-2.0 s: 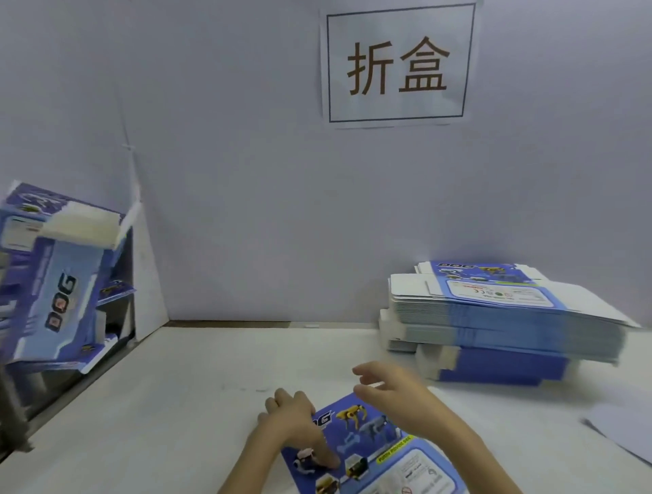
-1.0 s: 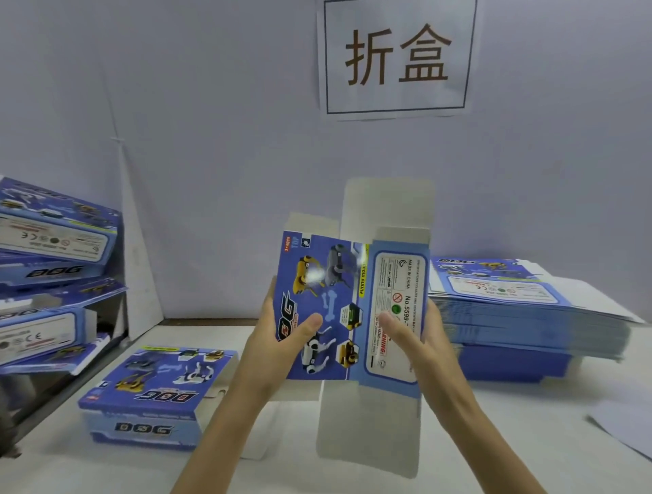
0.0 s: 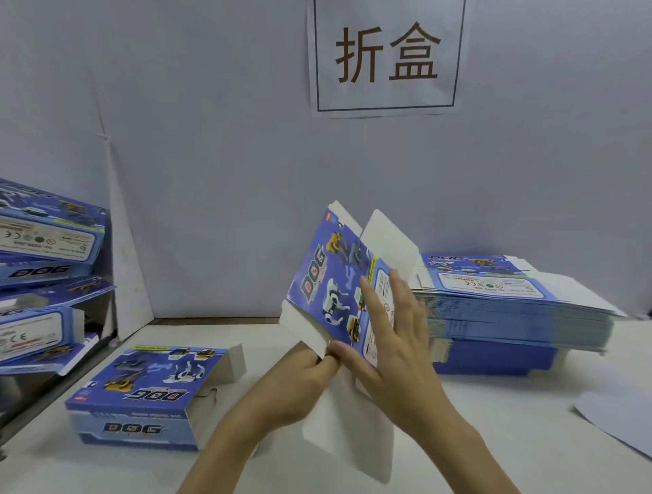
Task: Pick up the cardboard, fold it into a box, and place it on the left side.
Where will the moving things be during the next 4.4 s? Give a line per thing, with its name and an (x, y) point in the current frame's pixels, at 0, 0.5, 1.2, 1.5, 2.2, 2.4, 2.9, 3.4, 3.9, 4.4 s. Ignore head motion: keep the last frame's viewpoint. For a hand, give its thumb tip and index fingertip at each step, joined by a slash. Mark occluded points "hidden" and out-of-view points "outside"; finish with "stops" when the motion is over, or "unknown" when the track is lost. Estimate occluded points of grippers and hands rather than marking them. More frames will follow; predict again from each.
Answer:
blue DOG toy box: (344, 295) (351, 267) (356, 310) (338, 334) (346, 331) (347, 326) (350, 321) (353, 328) (383, 361) (362, 309)
left hand: (342, 345)/(351, 367) (318, 330)/(316, 277) (329, 341)/(329, 318) (313, 321)/(305, 307) (306, 321)/(296, 310) (305, 316)/(295, 305) (311, 308)/(289, 286) (336, 369)/(314, 265) (344, 388)/(348, 308) (348, 370)/(332, 285)
right hand: (329, 344)/(366, 274) (410, 315)/(399, 275) (391, 319)/(396, 301) (395, 318)/(388, 317) (398, 314)/(389, 300) (395, 307)/(396, 298) (396, 306)/(391, 292) (431, 274)/(426, 245) (410, 318)/(402, 332) (435, 290)/(429, 257)

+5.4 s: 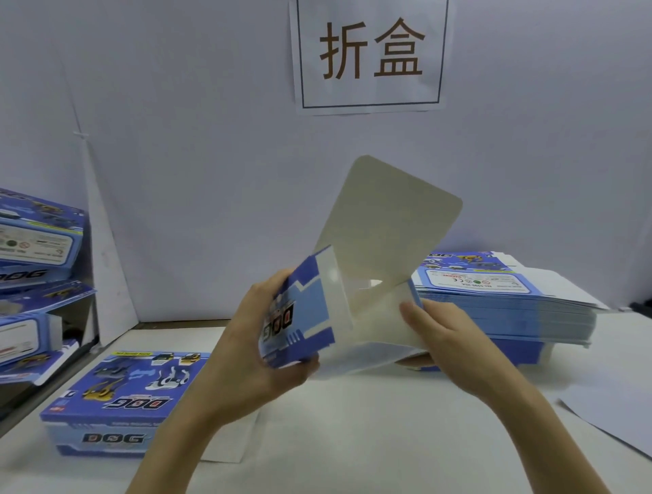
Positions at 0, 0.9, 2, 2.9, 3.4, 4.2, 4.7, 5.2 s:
blue DOG toy box: (341, 311) (321, 326) (329, 310) (311, 320) (311, 319) (320, 330) (314, 331) (307, 336)
left hand: (323, 361)/(300, 273) (268, 303)/(271, 341) (337, 383)/(288, 254) (336, 386)/(308, 262) (339, 379)/(311, 263) (361, 394)/(337, 275) (356, 392)/(331, 269) (348, 398)/(331, 274)
right hand: (402, 303)/(404, 340) (370, 322)/(378, 348) (431, 263)/(416, 269) (456, 255)/(450, 231) (430, 271)/(411, 262) (367, 307)/(370, 244) (350, 327)/(370, 234) (337, 355)/(364, 245)

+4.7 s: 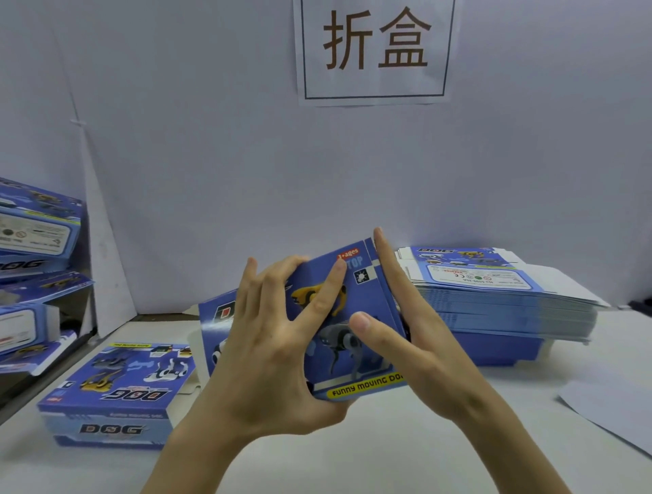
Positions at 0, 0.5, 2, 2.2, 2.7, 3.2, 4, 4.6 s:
blue DOG toy box: (316, 324) (308, 328) (317, 321) (343, 371) (348, 378) (349, 378) (343, 383) (339, 395)
left hand: (358, 386)/(334, 262) (349, 391)/(334, 267) (322, 364)/(299, 307) (337, 418)/(315, 340) (338, 418)/(315, 340) (340, 402)/(300, 309) (320, 400)/(304, 342) (331, 410)/(314, 361)
right hand: (353, 320)/(375, 226) (340, 348)/(368, 237) (400, 294)/(407, 258) (390, 294)/(373, 283) (408, 318)/(403, 279) (404, 317)/(385, 305) (381, 347)/(368, 337) (350, 268)/(348, 274)

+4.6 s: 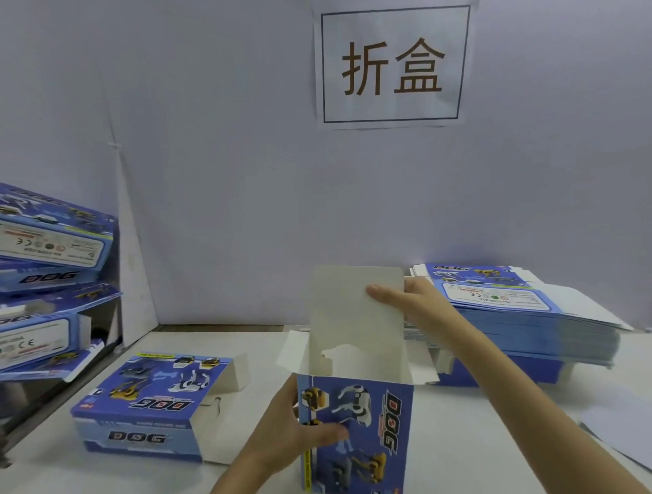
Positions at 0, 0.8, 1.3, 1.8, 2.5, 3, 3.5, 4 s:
blue DOG toy box: (357, 413) (356, 418) (355, 417) (361, 417) (136, 205) outside hidden hidden
blue DOG toy box: (155, 402) (155, 402) (155, 402) (155, 402) (155, 402) (155, 402) (136, 319) outside
left hand: (349, 427)/(330, 377) (350, 426)/(332, 380) (348, 423)/(328, 383) (337, 470)/(329, 395) (99, 211)/(108, 229) (138, 362)/(106, 382) (84, 313)/(106, 325) (222, 277)/(232, 282)
right hand: (368, 287)/(365, 292) (367, 295)/(355, 282) (348, 280)/(339, 294) (344, 280)/(335, 282) (212, 299)/(221, 277) (157, 409)/(170, 391) (216, 358)/(218, 324) (237, 371)/(229, 344)

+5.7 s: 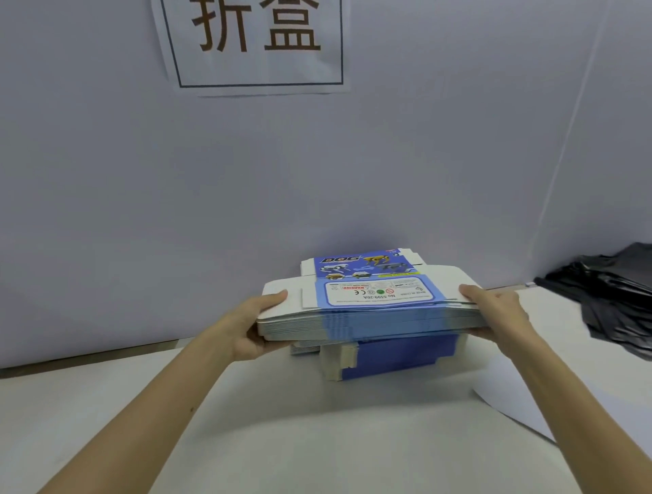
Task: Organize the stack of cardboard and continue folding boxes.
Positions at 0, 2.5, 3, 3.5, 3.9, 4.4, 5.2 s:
stack of flat blue box blanks: (372, 295) outside outside outside (231, 492) outside outside
second stack of flat blue box blanks: (372, 328) (268, 443) (293, 387) (313, 342) (337, 348) stops
flat blue DOG box blank: hidden hidden hidden hidden hidden (235, 475) (206, 340)
left hand: (294, 298)/(287, 310) outside outside outside (95, 489)/outside outside/(250, 483) (89, 326)/(90, 281)
right hand: (459, 289)/(476, 302) (345, 379)/(354, 371) unknown

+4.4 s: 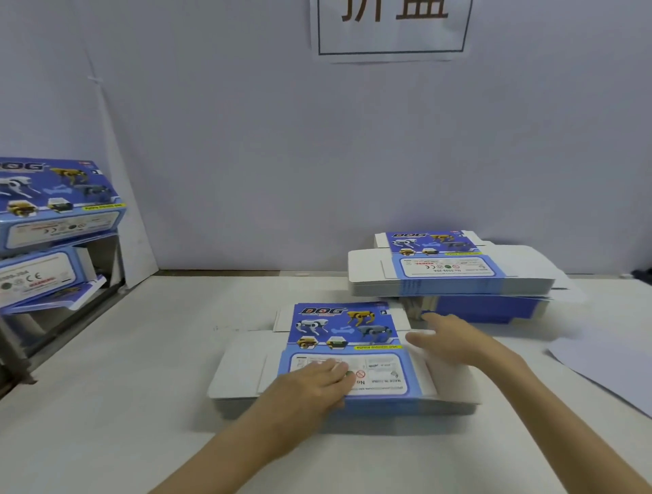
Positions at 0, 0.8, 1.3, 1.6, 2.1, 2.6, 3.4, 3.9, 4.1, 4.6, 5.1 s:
stack of flat blue box blanks: (344, 365) (390, 350) stops
flat blue DOG box blank: (344, 356) (351, 248) (349, 234) (328, 241) (337, 241) (338, 216) (354, 234) (356, 271) (356, 272) (349, 269) (355, 268)
left hand: (347, 389)/(364, 356) (286, 223)/(283, 196) (331, 252)/(286, 205) (358, 270)/(344, 220) (358, 271)/(345, 229) (316, 258)/(333, 234) (336, 292)/(333, 262) (320, 260)/(320, 253) (336, 265)/(327, 259) (322, 266)/(307, 251) (327, 265)/(313, 248)
right hand: (404, 331)/(418, 314) (410, 223)/(406, 224) (392, 221)/(394, 215) (352, 230)/(319, 225) (331, 252)/(336, 220) (372, 250)/(369, 199) (381, 241)/(381, 236) (393, 240)/(390, 241) (385, 246)/(379, 236) (386, 244)/(377, 234) (392, 241)/(384, 225)

